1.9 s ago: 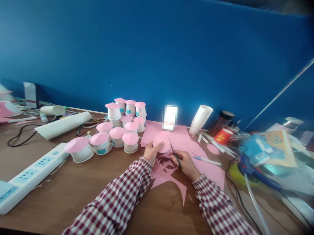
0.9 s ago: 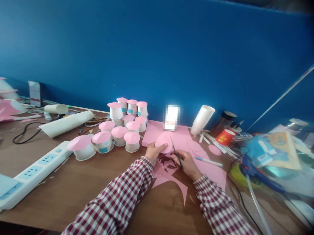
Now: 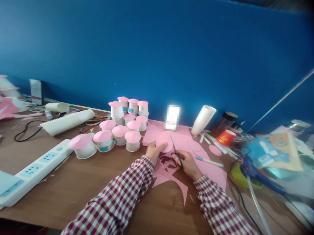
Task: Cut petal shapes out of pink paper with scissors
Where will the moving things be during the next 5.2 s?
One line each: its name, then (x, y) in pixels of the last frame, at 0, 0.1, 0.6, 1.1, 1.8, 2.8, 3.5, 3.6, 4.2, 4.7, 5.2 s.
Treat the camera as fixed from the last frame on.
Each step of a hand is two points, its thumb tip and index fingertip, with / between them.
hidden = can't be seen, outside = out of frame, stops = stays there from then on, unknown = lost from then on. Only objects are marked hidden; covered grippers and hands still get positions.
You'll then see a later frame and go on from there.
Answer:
petal-shaped pink paper piece: (164, 143) (164, 143) (165, 142) (164, 142) (164, 143) (165, 143) (164, 143) (164, 143) (159, 135) (160, 135) (169, 144)
left hand: (167, 142)/(165, 142) (167, 142)/(165, 142) (168, 142)/(166, 142) (167, 142)/(165, 142) (168, 143)/(166, 143) (168, 143)/(165, 143) (167, 142)/(165, 143) (167, 142)/(165, 143) (160, 137)/(159, 137) (161, 138)/(159, 139) (170, 146)/(173, 147)
right hand: (172, 155)/(171, 156) (172, 154)/(171, 157) (172, 155)/(171, 157) (172, 155)/(171, 157) (172, 155)/(171, 156) (172, 155)/(172, 157) (172, 156)/(172, 157) (172, 156)/(172, 157) (171, 160)/(172, 153) (175, 153)/(180, 155) (169, 159)/(175, 160)

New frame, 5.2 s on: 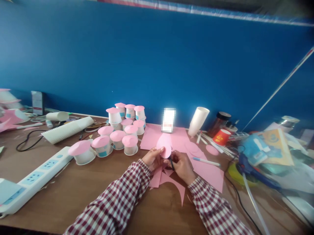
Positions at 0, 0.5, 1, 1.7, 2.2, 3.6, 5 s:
dark-handled scissors: (170, 159) (167, 160) (172, 152) (169, 152) (167, 154) (172, 152) (171, 154)
petal-shaped pink paper piece: (164, 146) (163, 146) (161, 142) (156, 139) (152, 138) (160, 143) (161, 144)
left hand: (165, 149)/(168, 150) (163, 147)/(164, 150) (162, 144)/(161, 144) (158, 141)/(156, 144) (155, 140)/(154, 141) (161, 144)/(159, 146) (165, 147)/(163, 147)
right hand: (166, 161)/(171, 162) (166, 165)/(168, 161) (172, 154)/(172, 146) (168, 159)/(167, 150) (167, 160)/(166, 154) (170, 157)/(168, 151) (169, 156)/(167, 152)

